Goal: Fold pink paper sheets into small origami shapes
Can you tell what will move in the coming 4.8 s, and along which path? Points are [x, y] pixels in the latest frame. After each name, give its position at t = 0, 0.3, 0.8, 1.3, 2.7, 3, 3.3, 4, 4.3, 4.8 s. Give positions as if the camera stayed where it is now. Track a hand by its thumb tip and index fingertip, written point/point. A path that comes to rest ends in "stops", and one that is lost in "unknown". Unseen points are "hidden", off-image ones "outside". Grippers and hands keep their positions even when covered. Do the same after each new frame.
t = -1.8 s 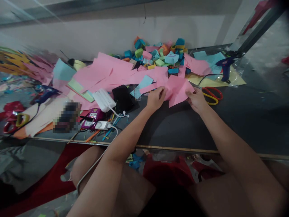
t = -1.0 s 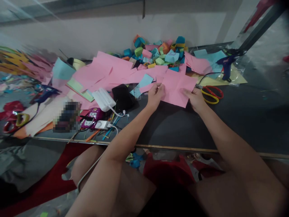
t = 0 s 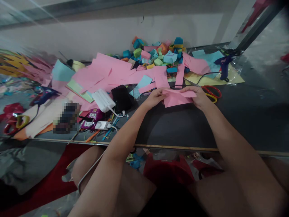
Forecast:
creased pink paper sheet: [178, 96] [174, 92] [171, 97] [172, 98] [175, 100] stops
right hand: [180, 93]/[180, 92] [178, 93]/[177, 93] [163, 109]/[162, 90] unknown

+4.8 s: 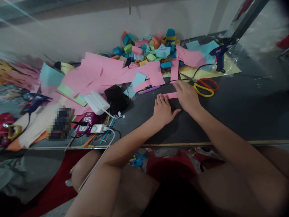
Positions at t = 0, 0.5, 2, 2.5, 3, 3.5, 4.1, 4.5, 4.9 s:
creased pink paper sheet: [171, 96] [171, 95] [167, 92] [169, 92] [170, 89] [175, 82] [171, 87] [171, 87] [169, 87]
left hand: [179, 110]/[164, 95] [179, 111]/[164, 95] [165, 93]/[164, 93] [165, 93]/[166, 93] [160, 88]/[162, 89] [165, 93]/[170, 89] [168, 86]/[168, 94] [169, 87]/[166, 95] [169, 87]/[166, 97]
right hand: [173, 92]/[172, 87] [176, 105]/[170, 97] [169, 90]/[167, 91] [172, 93]/[170, 91] [180, 84]/[179, 82] [177, 77]/[174, 86] [173, 81]/[176, 92] [179, 77]/[179, 91] [177, 82]/[178, 84]

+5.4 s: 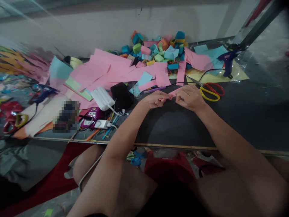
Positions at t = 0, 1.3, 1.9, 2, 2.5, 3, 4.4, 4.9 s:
creased pink paper sheet: [172, 95] [171, 95] [166, 82] [168, 84] [177, 85] [175, 92] [174, 88] [177, 89]
left hand: [175, 96]/[170, 99] [171, 96]/[168, 100] [169, 85]/[166, 91] [170, 86]/[169, 92] [174, 92]/[171, 79] [173, 92]/[175, 93] [166, 84]/[167, 86] [171, 96]/[171, 87]
right hand: [178, 94]/[177, 98] [176, 95]/[175, 98] [183, 87]/[186, 87] [180, 87]/[182, 86] [181, 85]/[181, 87] [179, 93]/[183, 91] [179, 86]/[180, 91] [178, 88]/[180, 91]

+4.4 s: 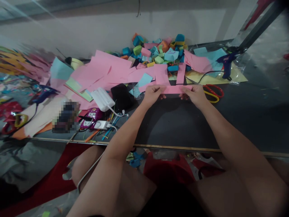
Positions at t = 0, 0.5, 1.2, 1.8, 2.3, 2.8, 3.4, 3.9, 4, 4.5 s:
creased pink paper sheet: [173, 90] [176, 90] [175, 88] [178, 87] [179, 90] [173, 87] [173, 100] stops
left hand: [165, 86]/[167, 88] [171, 97]/[171, 88] [169, 89]/[169, 94] [171, 89]/[169, 93] [180, 106]/[174, 80] [164, 87]/[165, 76] [165, 98]/[171, 84] [167, 100]/[175, 99] [169, 101]/[175, 99] [171, 110]/[175, 97]
right hand: [179, 87]/[179, 93] [178, 89]/[179, 93] [179, 89]/[180, 91] [180, 87]/[180, 91] [176, 89]/[178, 89] [184, 84]/[180, 86] [177, 95]/[184, 94] [182, 104]/[180, 106] [182, 105]/[180, 107] [176, 102]/[174, 94]

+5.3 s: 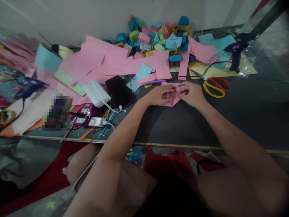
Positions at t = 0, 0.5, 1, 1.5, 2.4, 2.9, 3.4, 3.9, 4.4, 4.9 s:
creased pink paper sheet: [173, 95] [172, 95] [173, 95] [176, 93] [181, 97] [181, 94] [181, 81] [181, 78] [180, 77] [179, 75]
left hand: [171, 100]/[176, 91] [175, 104]/[176, 92] [174, 105]/[177, 91] [174, 104]/[171, 99] [165, 101]/[173, 100] [175, 101]/[173, 94] [174, 86]/[166, 74] [177, 86]/[172, 87] stops
right hand: [177, 94]/[177, 88] [177, 95]/[176, 88] [178, 94]/[176, 88] [177, 94]/[182, 85] [180, 95]/[176, 93] [179, 95]/[184, 78] [186, 78]/[186, 72] [185, 73]/[188, 63] [180, 81]/[181, 74] [180, 82]/[183, 72]

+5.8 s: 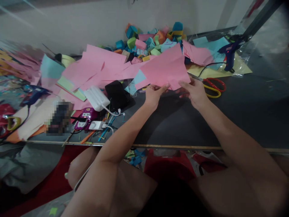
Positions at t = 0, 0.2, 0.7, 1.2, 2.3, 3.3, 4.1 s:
creased pink paper sheet: [167, 71] [166, 69] [167, 69] [167, 69] [169, 77] stops
left hand: [170, 83]/[164, 87] [170, 83]/[163, 87] [166, 80]/[162, 80] [169, 81]/[165, 79] [170, 82]/[163, 78] [172, 85]/[165, 81] [172, 85]/[164, 82]
right hand: [175, 82]/[176, 81] [167, 88]/[171, 90] [170, 86]/[174, 88] [178, 80]/[178, 85] [177, 81]/[178, 81] [172, 84]/[174, 89] [178, 78]/[180, 83]

